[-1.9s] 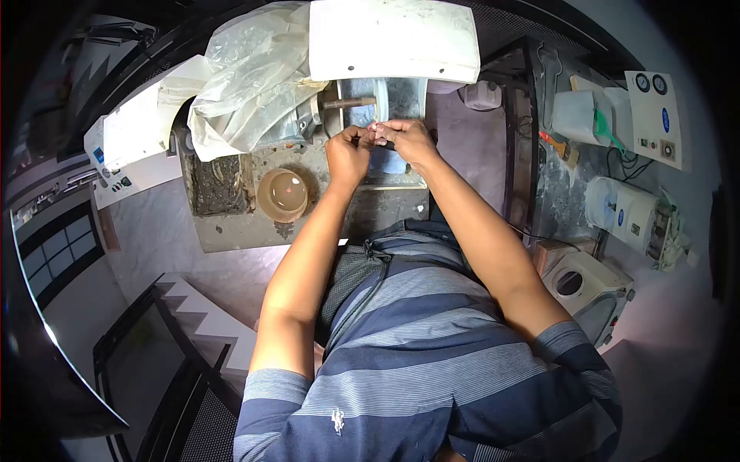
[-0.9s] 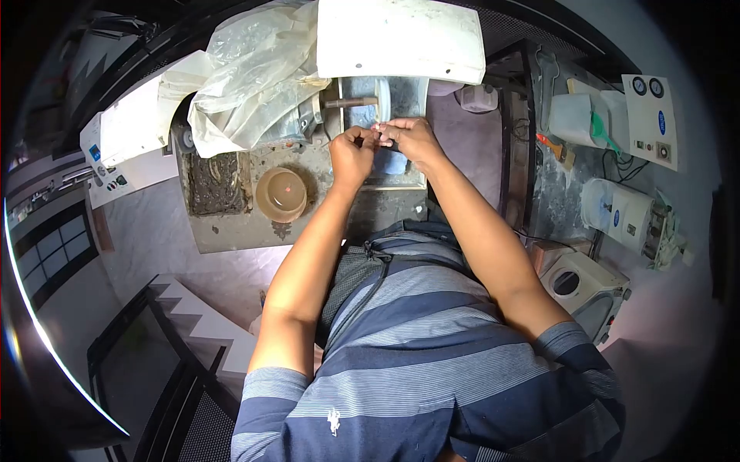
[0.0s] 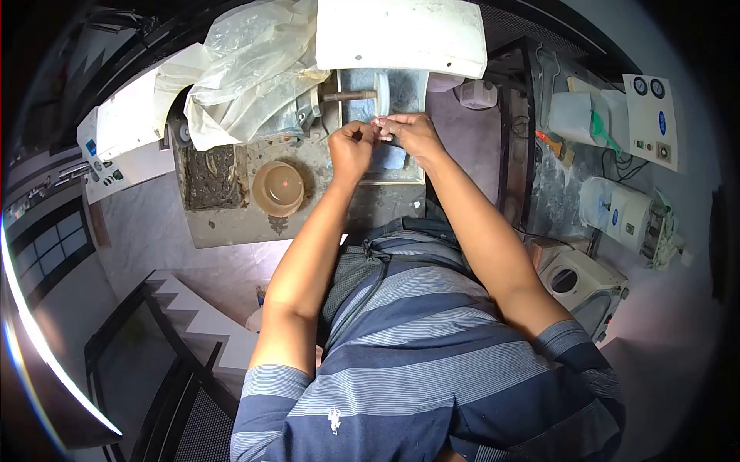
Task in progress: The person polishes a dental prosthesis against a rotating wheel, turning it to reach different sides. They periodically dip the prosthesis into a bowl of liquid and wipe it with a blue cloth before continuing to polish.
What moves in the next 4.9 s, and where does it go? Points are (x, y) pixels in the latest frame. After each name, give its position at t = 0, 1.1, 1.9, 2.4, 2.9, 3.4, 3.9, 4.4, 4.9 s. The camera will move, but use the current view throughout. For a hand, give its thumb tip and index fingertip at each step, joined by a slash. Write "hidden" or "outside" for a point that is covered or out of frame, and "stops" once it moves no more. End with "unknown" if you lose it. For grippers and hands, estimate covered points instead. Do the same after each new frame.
pink dental prosthesis: (379, 126) (380, 123) (381, 126) (328, 172) (286, 252) (269, 282) (259, 280) (259, 256) (265, 237)
left hand: (373, 128)/(375, 130) (371, 127)/(372, 124) (378, 131)/(378, 133) (318, 190)/(314, 179) (285, 265)/(272, 264) (274, 287)/(258, 289) (271, 285)/(259, 287) (265, 270)/(253, 275) (267, 257)/(255, 256)
right hand: (382, 122)/(378, 122) (381, 121)/(378, 122) (381, 123)/(377, 122) (343, 181)/(329, 167) (305, 255)/(289, 244) (282, 288)/(266, 277) (273, 286)/(257, 275) (279, 254)/(263, 246) (289, 234)/(273, 225)

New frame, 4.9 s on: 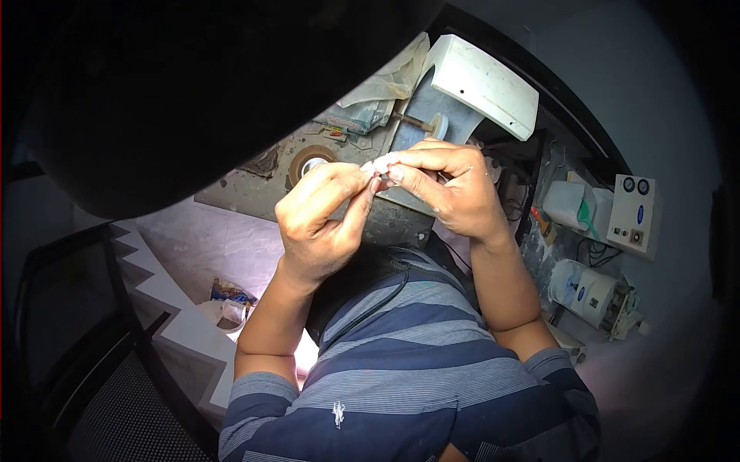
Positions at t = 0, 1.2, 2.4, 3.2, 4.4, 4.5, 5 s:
pink dental prosthesis: (379, 167) (424, 180) (433, 182) (432, 173) (420, 153) stops
left hand: (372, 184)/(368, 176) (408, 182)/(415, 179) (416, 182)/(420, 179) (423, 176)/(424, 158) (416, 143)/(418, 141) stops
right hand: (398, 175)/(387, 163) (439, 175)/(438, 167) (453, 162)/(444, 163) (450, 169)/(434, 169) (436, 149)/(430, 150) stops

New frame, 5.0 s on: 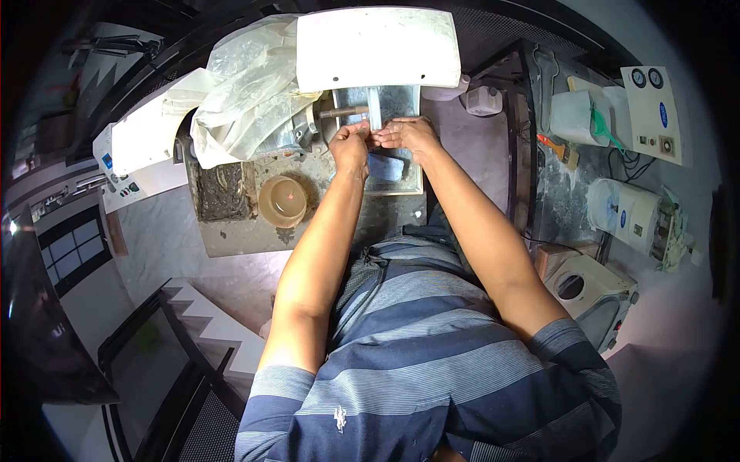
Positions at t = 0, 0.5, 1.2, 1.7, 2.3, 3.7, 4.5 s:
right hand: (391, 123)/(384, 126) (387, 127)/(381, 129) (386, 128)/(384, 128) (378, 132)/(373, 133) (385, 126)/(379, 130) stops

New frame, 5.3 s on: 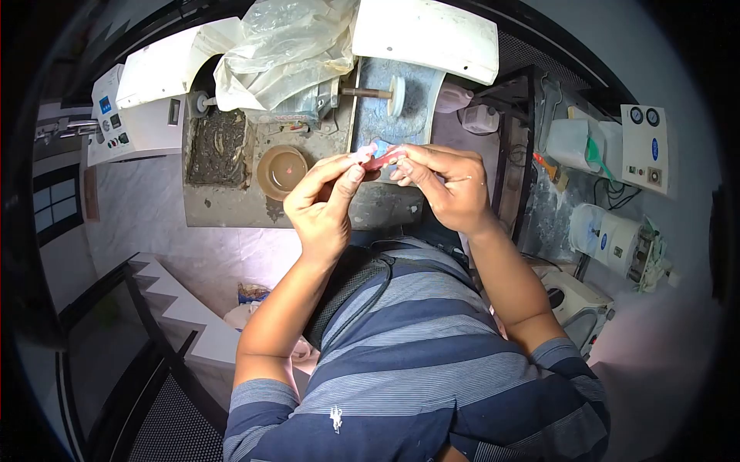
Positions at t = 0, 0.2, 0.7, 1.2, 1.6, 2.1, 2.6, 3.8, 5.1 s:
pink dental prosthesis: (383, 159) (372, 179) (362, 199) (384, 168) (375, 157) (383, 125) (389, 124) (394, 118) (396, 120)
left hand: (357, 171)/(360, 155) (344, 189)/(345, 172) (331, 204)/(336, 186) (366, 174)/(364, 159) (355, 160)/(353, 145) (377, 119)/(373, 121) (379, 112)/(380, 111) (384, 115)/(385, 112) (380, 111)/(386, 114)
right hand: (408, 164)/(398, 150) (405, 180)/(392, 169) (398, 205)/(390, 194) (411, 165)/(396, 160) (407, 150)/(390, 147) (392, 121)/(386, 123) (403, 115)/(397, 116) (409, 109)/(408, 105) (407, 104)/(398, 110)

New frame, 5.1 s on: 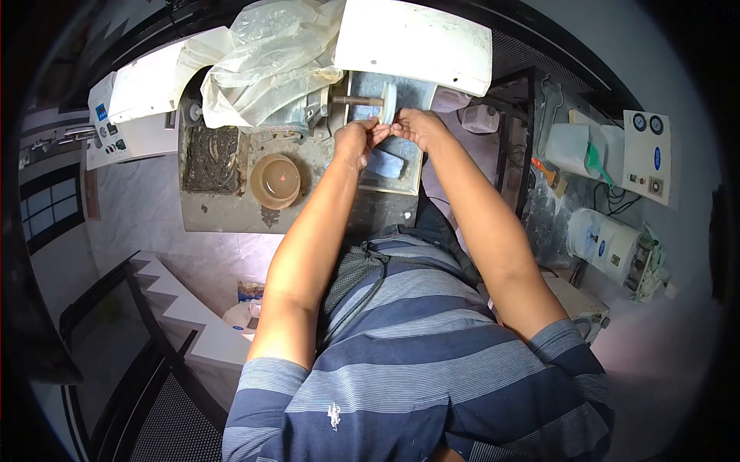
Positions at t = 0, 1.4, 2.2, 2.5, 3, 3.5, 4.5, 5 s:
pink dental prosthesis: (388, 127) (386, 126) (386, 128) (371, 154) (286, 205) (281, 230) (266, 256) (287, 250)
left hand: (372, 118)/(378, 121) (374, 123)/(375, 118) (374, 117)/(379, 118) (358, 153)/(361, 151) (271, 214)/(273, 206) (257, 246)/(253, 230) (248, 259)/(247, 241) (276, 253)/(288, 243)
right hand: (400, 110)/(391, 116) (400, 113)/(398, 111) (397, 114)/(390, 120) (390, 147)/(386, 152) (378, 180)/(378, 178) (315, 227)/(307, 207) (298, 259)/(293, 246) (301, 250)/(300, 238)

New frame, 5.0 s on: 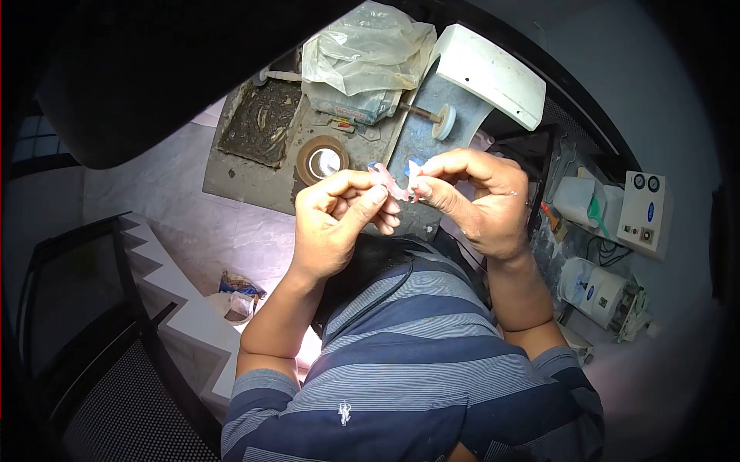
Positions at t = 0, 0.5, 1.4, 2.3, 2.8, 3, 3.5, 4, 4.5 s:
pink dental prosthesis: (397, 188) (385, 181) (397, 192) (414, 163) (435, 147) (436, 147) (429, 142) (437, 146) (434, 146)
left hand: (377, 193)/(387, 188) (362, 183)/(367, 182) (383, 198)/(390, 207) (404, 168)/(408, 160) (433, 137)/(433, 141) (433, 139)/(434, 142) (423, 137)/(423, 139) (431, 140)/(431, 142) (426, 138)/(429, 139)
right hand: (424, 185)/(424, 175) (413, 174)/(406, 173) (412, 168)/(414, 186) (424, 170)/(426, 164) (440, 149)/(437, 149) (445, 151)/(443, 150) (441, 142)/(438, 142) (447, 147)/(445, 147) (443, 148)/(442, 149)

